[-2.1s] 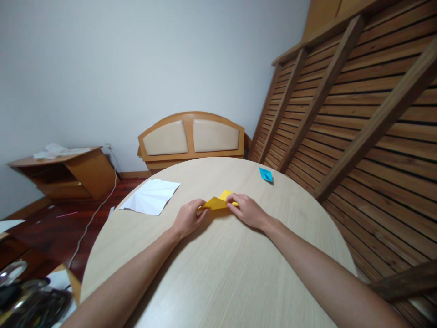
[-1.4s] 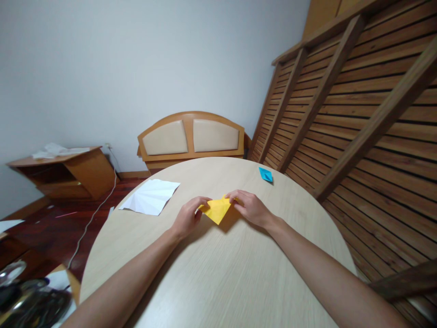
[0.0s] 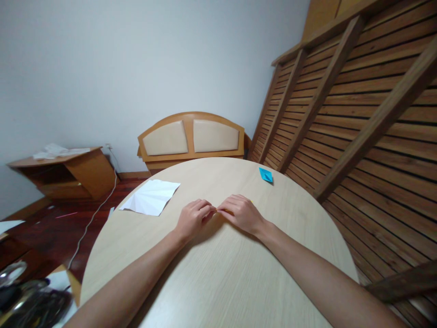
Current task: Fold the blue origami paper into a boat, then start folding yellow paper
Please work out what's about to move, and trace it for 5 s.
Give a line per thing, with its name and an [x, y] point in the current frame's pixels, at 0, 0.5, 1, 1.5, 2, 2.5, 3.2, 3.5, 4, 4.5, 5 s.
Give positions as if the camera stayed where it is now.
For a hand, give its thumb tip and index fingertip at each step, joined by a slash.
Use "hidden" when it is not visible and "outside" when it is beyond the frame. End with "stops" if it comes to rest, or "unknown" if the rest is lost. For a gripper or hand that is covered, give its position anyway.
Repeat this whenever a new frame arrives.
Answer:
left hand: [213, 211]/[216, 212] [208, 208]/[209, 209] [206, 206]/[205, 202] [211, 209]/[213, 211] [206, 204]/[207, 205] [207, 206]/[209, 206] [197, 205]/[200, 206] [212, 213]/[215, 211] [211, 215]/[209, 214] [214, 223]/[212, 206] [213, 223]/[215, 208]
right hand: [219, 212]/[218, 212] [226, 206]/[226, 208] [231, 202]/[231, 203] [222, 208]/[224, 210] [229, 201]/[231, 202] [227, 207]/[228, 206] [226, 214]/[229, 217] [222, 219]/[223, 218] [238, 224]/[224, 214] [240, 223]/[226, 216] [237, 223]/[228, 224]

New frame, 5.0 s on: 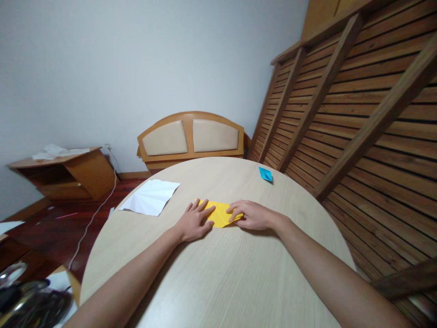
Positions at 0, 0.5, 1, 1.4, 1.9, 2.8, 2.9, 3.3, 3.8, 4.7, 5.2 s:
left hand: [213, 223]/[215, 207] [212, 219]/[212, 206] [213, 219]/[212, 204] [209, 213]/[207, 199] [216, 223]/[212, 204] [219, 226]/[212, 204] unknown
right hand: [237, 222]/[228, 224] [235, 230]/[235, 231] [217, 228]/[211, 211] [216, 229]/[210, 214] [218, 231]/[215, 209] [227, 234]/[221, 211] [232, 236]/[224, 212] [245, 238]/[234, 210] [237, 241]/[225, 213] [232, 228]/[224, 216] [235, 231]/[223, 218]

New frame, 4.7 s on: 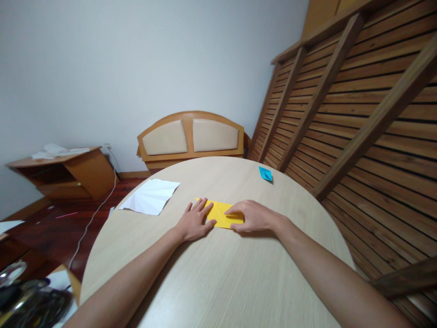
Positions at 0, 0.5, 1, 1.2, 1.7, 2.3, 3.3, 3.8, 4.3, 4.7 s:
right hand: [232, 227]/[224, 215] [235, 230]/[223, 217] [233, 218]/[227, 217] [230, 212]/[230, 214] [229, 209]/[224, 199] [228, 210]/[222, 208] [219, 224]/[216, 208] [217, 227]/[219, 203] [226, 215]/[232, 196] [235, 205]/[240, 192]

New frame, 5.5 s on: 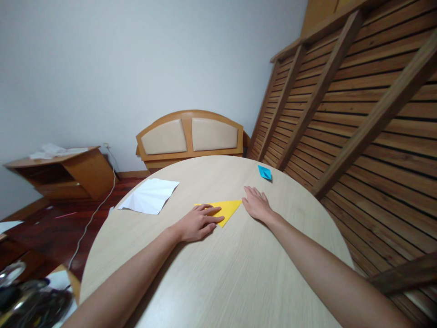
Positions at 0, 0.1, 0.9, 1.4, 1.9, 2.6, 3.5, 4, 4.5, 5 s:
yellow origami paper: [225, 210] [225, 210] [220, 208] [217, 216] [215, 214] [218, 214] stops
left hand: [216, 226]/[226, 219] [216, 225]/[225, 220] [215, 223]/[219, 223] [213, 215]/[212, 212] [216, 223]/[218, 209] [214, 220]/[217, 208] [214, 222]/[220, 215] [214, 222]/[221, 216] [218, 233]/[226, 221] [217, 225]/[224, 221]
right hand: [244, 197]/[244, 187] [243, 196]/[240, 188] [226, 216]/[222, 208] [225, 226]/[222, 214] [224, 226]/[216, 217] [230, 225]/[223, 226] [235, 213]/[230, 213] [234, 213]/[229, 216] [231, 216]/[224, 216] [228, 214]/[224, 214]

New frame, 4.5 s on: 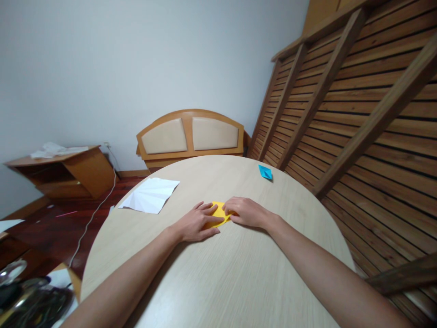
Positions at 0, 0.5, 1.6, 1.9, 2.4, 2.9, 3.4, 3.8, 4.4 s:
yellow origami paper: [219, 212] [221, 212] [216, 211] [214, 209] [213, 215] [213, 220] [218, 223] [219, 223] [221, 220]
left hand: [219, 233]/[226, 221] [218, 225]/[224, 221] [204, 209]/[215, 201] [202, 204]/[210, 195] [202, 203]/[208, 201] [204, 201]/[208, 206] [215, 223]/[220, 208] [213, 220]/[221, 209] [213, 220]/[219, 209]
right hand: [231, 216]/[224, 216] [228, 214]/[224, 213] [225, 210]/[221, 203] [222, 210]/[220, 197] [224, 212]/[217, 198] [226, 223]/[214, 216] [221, 218]/[219, 217] [222, 217]/[217, 205] [222, 215]/[217, 207]

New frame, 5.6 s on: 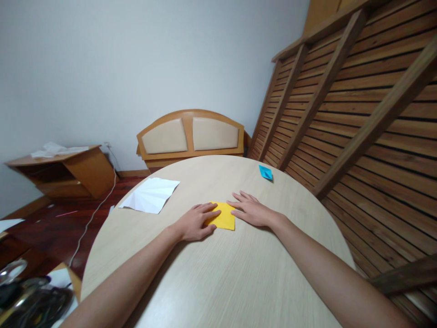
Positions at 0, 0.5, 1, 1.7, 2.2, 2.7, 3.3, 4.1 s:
left hand: [215, 227]/[222, 212] [215, 224]/[220, 209] [214, 227]/[220, 210] [213, 230]/[221, 214] [213, 231]/[219, 213] [211, 229]/[219, 213] [212, 216]/[219, 213] [212, 219]/[218, 218]
right hand: [231, 212]/[226, 202] [228, 218]/[225, 203] [227, 228]/[220, 214] [229, 216]/[223, 211] [229, 218]/[226, 202] [233, 222]/[227, 205] [232, 220]/[226, 208] [232, 220]/[226, 208]

